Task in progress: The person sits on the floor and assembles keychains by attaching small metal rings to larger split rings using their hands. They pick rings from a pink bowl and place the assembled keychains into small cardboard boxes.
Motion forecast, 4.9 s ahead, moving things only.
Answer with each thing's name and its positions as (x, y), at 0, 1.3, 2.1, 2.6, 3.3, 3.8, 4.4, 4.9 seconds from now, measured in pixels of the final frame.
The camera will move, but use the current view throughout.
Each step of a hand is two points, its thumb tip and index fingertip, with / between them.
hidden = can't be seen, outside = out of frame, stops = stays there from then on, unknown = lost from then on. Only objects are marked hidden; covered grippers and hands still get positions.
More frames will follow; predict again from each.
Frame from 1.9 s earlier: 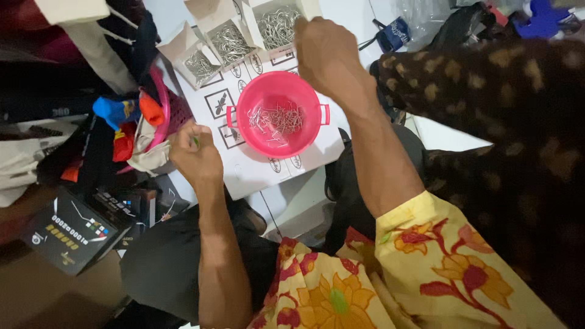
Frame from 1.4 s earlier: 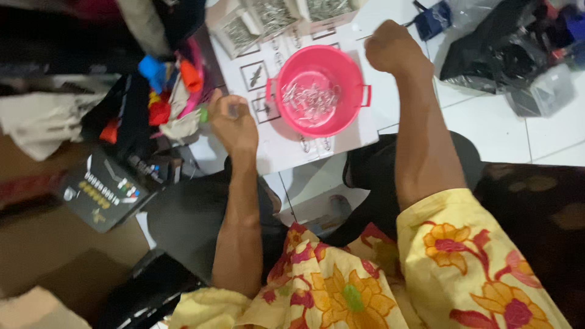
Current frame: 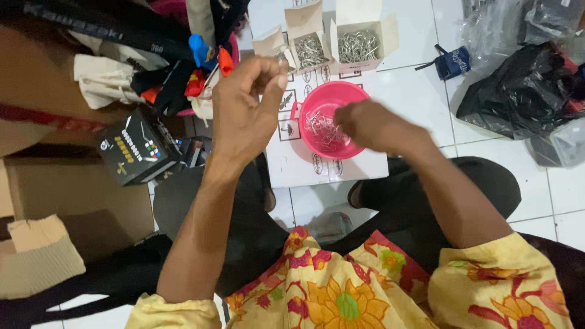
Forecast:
bunch of large silver hooks: (282, 62) (307, 38) (343, 90) (336, 66) (334, 69) (346, 74) (306, 60) (263, 44)
left hand: (281, 76)/(283, 81) (300, 38)/(303, 42) (341, 90)/(344, 91) (337, 72)/(337, 74) (337, 74)/(336, 75) (349, 79)/(347, 80) (343, 75)/(340, 76) (266, 52)/(267, 55)
right hand: (355, 130)/(346, 137) (336, 125)/(332, 125) (354, 98)/(351, 94) (365, 84)/(360, 80) (354, 79)/(351, 69) (361, 68)/(362, 68) (349, 78)/(347, 81) (332, 133)/(337, 135)

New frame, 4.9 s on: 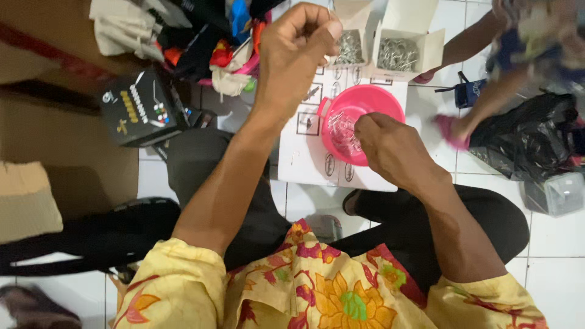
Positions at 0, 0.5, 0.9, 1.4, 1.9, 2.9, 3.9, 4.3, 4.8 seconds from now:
bunch of large silver hooks: (335, 20) (266, 67) (253, 67) (244, 56) (288, 62) (270, 107) (267, 102) (258, 92) (269, 82)
left hand: (336, 30)/(334, 33) (270, 79)/(267, 83) (250, 69)/(251, 74) (241, 56)/(243, 58) (284, 67)/(286, 64) (268, 112)/(272, 111) (263, 107)/(267, 106) (255, 100)/(260, 98) (264, 92)/(270, 91)
right hand: (363, 134)/(369, 138) (359, 138)/(359, 138) (333, 86)/(335, 85) (311, 42)/(313, 43) (296, 64)/(300, 66) (295, 165)/(303, 172) (287, 166)/(292, 171) (323, 51)/(322, 54) (313, 42)/(319, 53)

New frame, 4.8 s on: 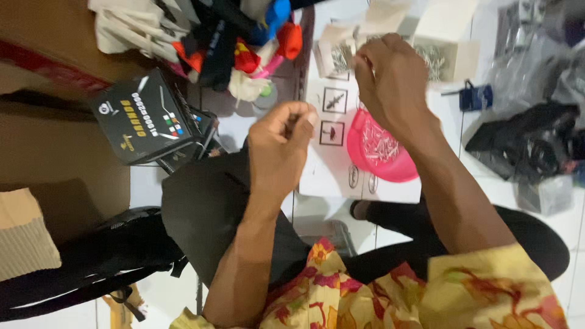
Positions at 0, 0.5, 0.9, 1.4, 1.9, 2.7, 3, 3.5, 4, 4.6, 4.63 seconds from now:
bunch of large silver hooks: (315, 106) (329, 124) (330, 132) (333, 162) (329, 154) (338, 164) (332, 162) (330, 161) (331, 161) (400, 104) (406, 99)
silver fishing hook: hidden (373, 226) (373, 226) (373, 226) (379, 200) (351, 181) (344, 180) (339, 171) stops
small silver fishing hook: hidden hidden hidden hidden hidden hidden hidden hidden (321, 185) (315, 170) (315, 170)
left hand: (311, 117)/(315, 115) (323, 134)/(328, 137) (324, 140)/(329, 140) (325, 165)/(328, 169) (321, 158)/(324, 163) (330, 163)/(331, 169) (325, 162)/(324, 169) (320, 162)/(323, 169) (323, 161)/(323, 168) (397, 111)/(400, 110) (402, 105)/(404, 105)
right hand: (358, 58)/(363, 69) (411, 184)/(408, 186) (353, 222)/(350, 200) (333, 204)/(336, 179) (336, 186)/(346, 187) (339, 180)/(350, 182) (343, 181)/(349, 183) (335, 182)/(343, 184) (329, 191)/(337, 190) (386, 139)/(385, 137) (385, 140)/(384, 138)

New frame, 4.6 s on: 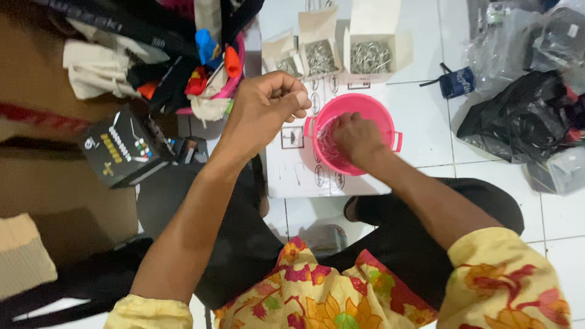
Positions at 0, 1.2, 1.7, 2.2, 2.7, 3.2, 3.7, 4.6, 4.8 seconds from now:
bunch of large silver hooks: (303, 93) (370, 115) (363, 105) (362, 111) (371, 113) (358, 96) (193, 25) (212, 22) (234, 25)
left hand: (301, 99)/(304, 99) (373, 114)/(370, 112) (367, 109)/(364, 106) (361, 115)/(362, 112) (374, 117)/(373, 115) (361, 97)/(358, 92) (200, 27)/(204, 27) (217, 25)/(220, 25) (237, 27)/(237, 26)
right hand: (343, 137)/(343, 135) (387, 114)/(379, 111) (369, 124)/(366, 119) (386, 120)/(382, 120) (399, 114)/(394, 107) (372, 104)/(369, 100) (307, 77)/(310, 81) (353, 146)/(340, 140) (327, 150)/(317, 133)

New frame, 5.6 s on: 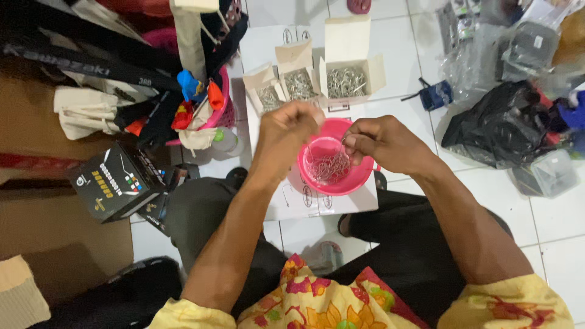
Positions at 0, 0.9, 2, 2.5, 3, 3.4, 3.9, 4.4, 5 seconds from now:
bunch of large silver hooks: (318, 116) (343, 144) (332, 122) (185, 68) (158, 62) (163, 66) (209, 67) (224, 69) (319, 128)
left hand: (318, 116)/(320, 117) (342, 151)/(343, 148) (333, 125)/(333, 121) (189, 72)/(194, 67) (164, 66)/(171, 61) (167, 72)/(173, 67) (214, 72)/(217, 70) (229, 73)/(232, 71) (321, 124)/(323, 121)
right hand: (348, 140)/(344, 147) (357, 143)/(350, 131) (340, 133)/(338, 131) (294, 119)/(296, 116) (270, 94)/(278, 95) (286, 111)/(300, 122) (318, 151)/(320, 148) (321, 154)/(319, 158) (332, 145)/(333, 146)

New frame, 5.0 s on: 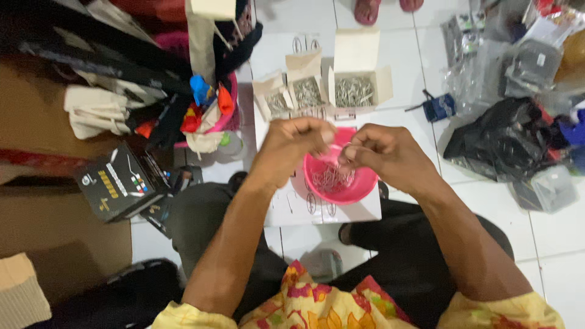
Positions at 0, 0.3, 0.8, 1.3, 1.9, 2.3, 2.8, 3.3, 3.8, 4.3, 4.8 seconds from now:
bunch of large silver hooks: (329, 137) (345, 136) (344, 141) (335, 117) (334, 123) (338, 124) (206, 71) (166, 73) (166, 72) (199, 74) (250, 86)
thin silver hook: (348, 154) (353, 152) (351, 149) (353, 141) (352, 135) (354, 136) (343, 128) hidden hidden hidden hidden
left hand: (332, 134)/(333, 130) (345, 143)/(345, 138) (344, 143)/(347, 139) (334, 125)/(335, 124) (334, 132)/(339, 128) (338, 134)/(344, 128) (211, 81)/(214, 75) (173, 82)/(178, 73) (167, 81)/(176, 71) (203, 82)/(206, 73) (254, 90)/(254, 87)
right hand: (341, 155)/(342, 155) (354, 153)/(352, 154) (357, 151)/(356, 152) (352, 146)/(356, 137) (353, 139)/(355, 142) (354, 143)/(354, 145) (347, 128)/(347, 130) (283, 111)/(286, 114) (272, 104)/(285, 117) (332, 164)/(329, 160) (334, 165)/(330, 155)

